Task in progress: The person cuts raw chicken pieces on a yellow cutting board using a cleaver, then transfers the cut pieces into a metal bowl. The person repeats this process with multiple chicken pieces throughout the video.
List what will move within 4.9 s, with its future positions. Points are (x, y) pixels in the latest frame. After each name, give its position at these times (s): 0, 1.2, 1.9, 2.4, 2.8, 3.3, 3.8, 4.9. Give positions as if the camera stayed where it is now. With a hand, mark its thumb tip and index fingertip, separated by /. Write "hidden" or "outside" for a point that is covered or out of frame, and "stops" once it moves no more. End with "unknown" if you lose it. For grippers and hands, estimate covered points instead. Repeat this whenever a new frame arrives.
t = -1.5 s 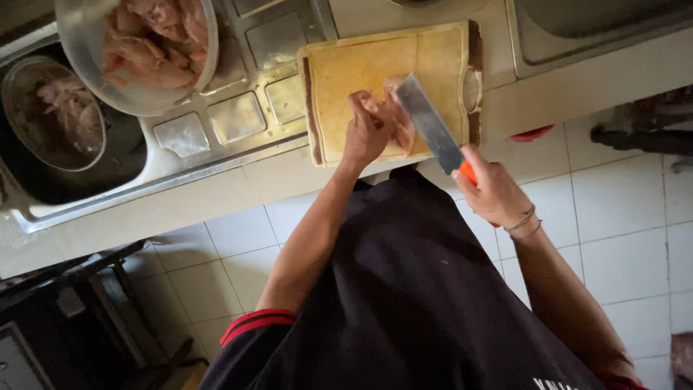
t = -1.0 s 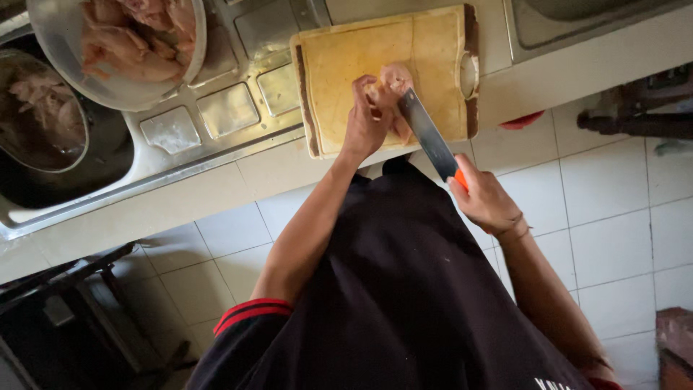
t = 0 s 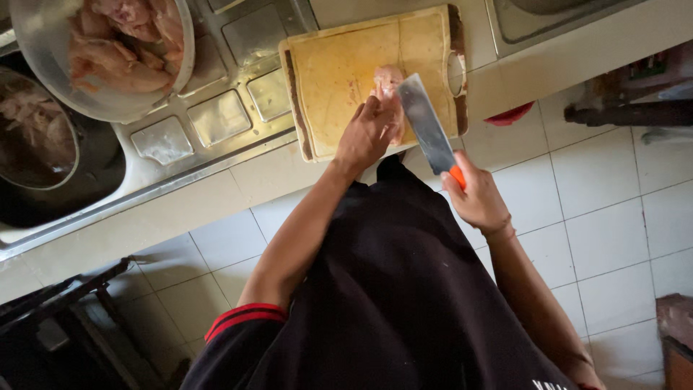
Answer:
cleaver with orange handle: (433, 135) (462, 153) (450, 144) (466, 140) (441, 145) (471, 163) (458, 156) (429, 150)
left hand: (393, 130)/(393, 120) (388, 128)/(395, 122) (387, 127)/(397, 120) (383, 130)/(397, 122) (393, 130)/(393, 126) (393, 133)/(388, 126) (396, 139)/(402, 106) (392, 139)/(389, 116)
right hand: (442, 172)/(449, 162) (481, 178)/(480, 170) (471, 161)/(469, 150) (490, 165)/(499, 160) (467, 169)/(464, 151) (490, 192)/(488, 181) (468, 188)/(477, 190) (440, 188)/(449, 182)

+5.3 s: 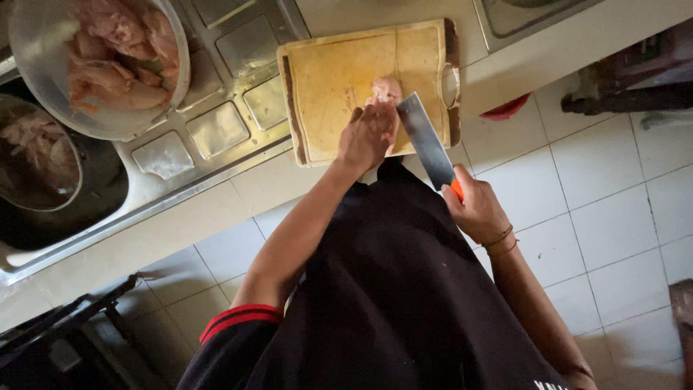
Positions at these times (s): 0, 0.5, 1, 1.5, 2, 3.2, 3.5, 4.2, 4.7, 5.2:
cleaver with orange handle: (432, 151) (423, 150) (439, 174) (429, 165) (439, 181) (413, 140) (418, 180) (444, 149) (411, 143) (419, 139)
left hand: (385, 137)/(387, 122) (385, 137)/(386, 133) (385, 137)/(388, 131) (389, 140)/(391, 134) (389, 140)/(392, 136) (386, 139)/(389, 130) (392, 137)/(390, 123) (390, 130)/(381, 108) (389, 127)/(381, 106) (393, 133)/(386, 107)
right hand: (446, 186)/(454, 176) (443, 184)/(452, 178) (453, 200)/(452, 192) (441, 201)/(449, 194) (453, 221)/(459, 215) (415, 180)/(425, 165) (425, 215)/(429, 208) (441, 188)/(447, 181) (412, 181)/(419, 172) (417, 179)/(424, 170)

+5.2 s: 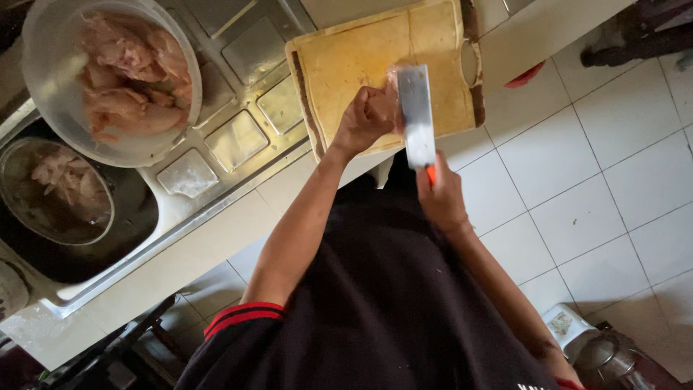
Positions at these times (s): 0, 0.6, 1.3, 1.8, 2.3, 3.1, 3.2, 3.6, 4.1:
cleaver with orange handle: (418, 126) (432, 146) (423, 143) (417, 112) (434, 151) (516, 133) (519, 135) (532, 111) (591, 16)
large raw chicken breast piece: (394, 95) (402, 94) (397, 89) (416, 83) (411, 87) (409, 92) (418, 86) (403, 106) (426, 63)
narrow raw chicken strip: hidden hidden hidden hidden (375, 110) (322, 65) (312, 72) stops
left hand: (392, 122)/(383, 97) (389, 111)/(381, 97) (380, 109)/(378, 101) (383, 114)/(377, 105) (377, 115)/(375, 108) (408, 93)/(386, 66) (418, 87)/(395, 62) (406, 98)/(391, 94) (418, 78)/(405, 74)
right hand: (421, 167)/(427, 157) (437, 185)/(444, 172) (437, 180)/(440, 161) (431, 148)/(438, 136) (454, 189)/(457, 173) (506, 177)/(509, 179) (505, 177)/(507, 178) (521, 157)/(521, 157) (581, 75)/(582, 73)

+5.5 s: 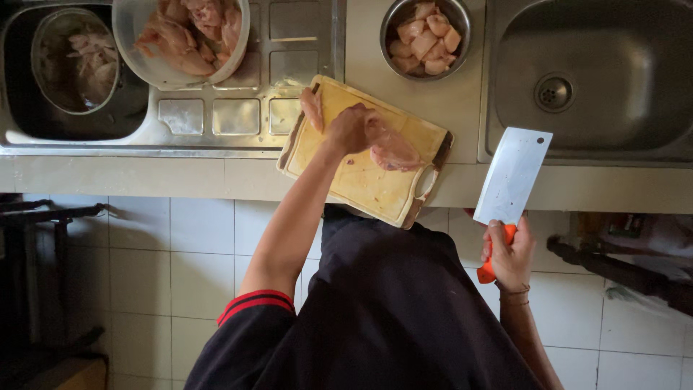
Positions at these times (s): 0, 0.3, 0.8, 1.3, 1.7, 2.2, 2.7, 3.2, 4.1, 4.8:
cleaver with orange handle: (510, 188) (510, 190) (513, 194) (513, 190) (510, 191) (510, 197) (501, 194) (504, 194) (461, 193) (512, 197)
large raw chicken breast piece: (392, 147) (391, 150) (391, 149) (393, 144) (393, 144) (393, 144) (401, 142) (415, 149) (419, 154) (422, 158)
small pale chicken scrap: hidden hidden hidden (352, 92) (222, 12) hidden hidden hidden hidden hidden
left hand: (382, 132)/(377, 123) (369, 125)/(372, 122) (375, 128)/(369, 123) (363, 101)/(354, 99) outside (196, 18)/(191, 10) (395, 121)/(386, 120) (398, 172)/(396, 169) (397, 176)/(401, 165) (412, 163)/(407, 161)
right hand: (492, 222)/(494, 219) (493, 223)/(494, 219) (495, 227)/(496, 223) (497, 226)/(499, 222) (492, 223)/(494, 222) (492, 226)/(492, 223) (484, 228)/(486, 229) (486, 227)/(487, 226) (457, 228)/(464, 232) (494, 231)/(495, 231)

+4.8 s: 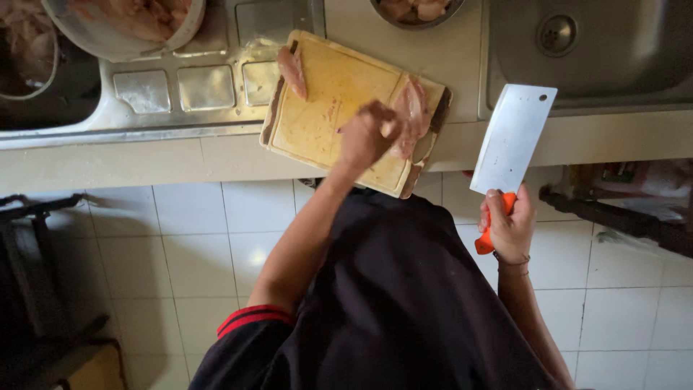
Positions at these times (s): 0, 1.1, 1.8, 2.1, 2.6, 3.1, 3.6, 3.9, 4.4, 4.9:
cleaver with orange handle: (510, 152) (446, 151) (484, 140) (440, 152) (437, 152) (418, 146) (435, 168) (419, 185) (371, 167) (339, 144)
large raw chicken breast piece: (410, 115) (407, 103) (408, 103) (402, 104) (400, 105) (397, 100) (390, 106) (390, 106) (376, 95) (371, 93)
left hand: (400, 121)/(394, 120) (400, 144)/(396, 129) (400, 147)/(392, 129) (397, 148)/(397, 138) (390, 134)/(382, 125) (376, 129)/(373, 130) (334, 91)/(328, 100) (332, 117)/(341, 73) (344, 122)/(339, 115) (339, 122)/(339, 119)
right hand: (492, 191)/(492, 190) (450, 185)/(464, 193) (472, 181)/(475, 174) (447, 184)/(455, 180) (444, 184)/(459, 181) (421, 185)/(436, 189) (418, 205)/(421, 199) (398, 217)/(400, 217) (354, 206)/(362, 200) (335, 180)/(344, 170)

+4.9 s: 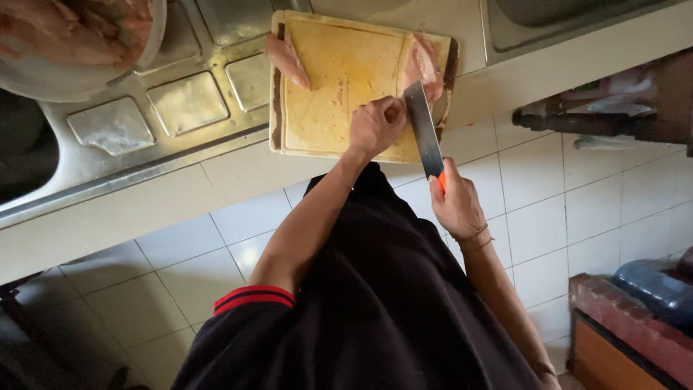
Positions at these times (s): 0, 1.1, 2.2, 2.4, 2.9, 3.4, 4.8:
cleaver with orange handle: (426, 139) (424, 158) (461, 137) (468, 137) (465, 132) (471, 137) (449, 151)
large raw chicken breast piece: (422, 74) (428, 83) (435, 79) (436, 80) (436, 80) (439, 82) (432, 79)
left hand: (404, 114)/(401, 111) (394, 108)/(393, 109) (429, 130)/(423, 125) (428, 129)/(425, 124) (426, 130)/(426, 122) (427, 131)/(427, 124) (423, 132)/(416, 128)
right hand: (431, 177)/(438, 165) (428, 200)/(434, 183) (474, 171)/(476, 170) (484, 167)/(489, 160) (488, 158)/(485, 145) (491, 164)/(490, 155) (460, 189)/(465, 176)

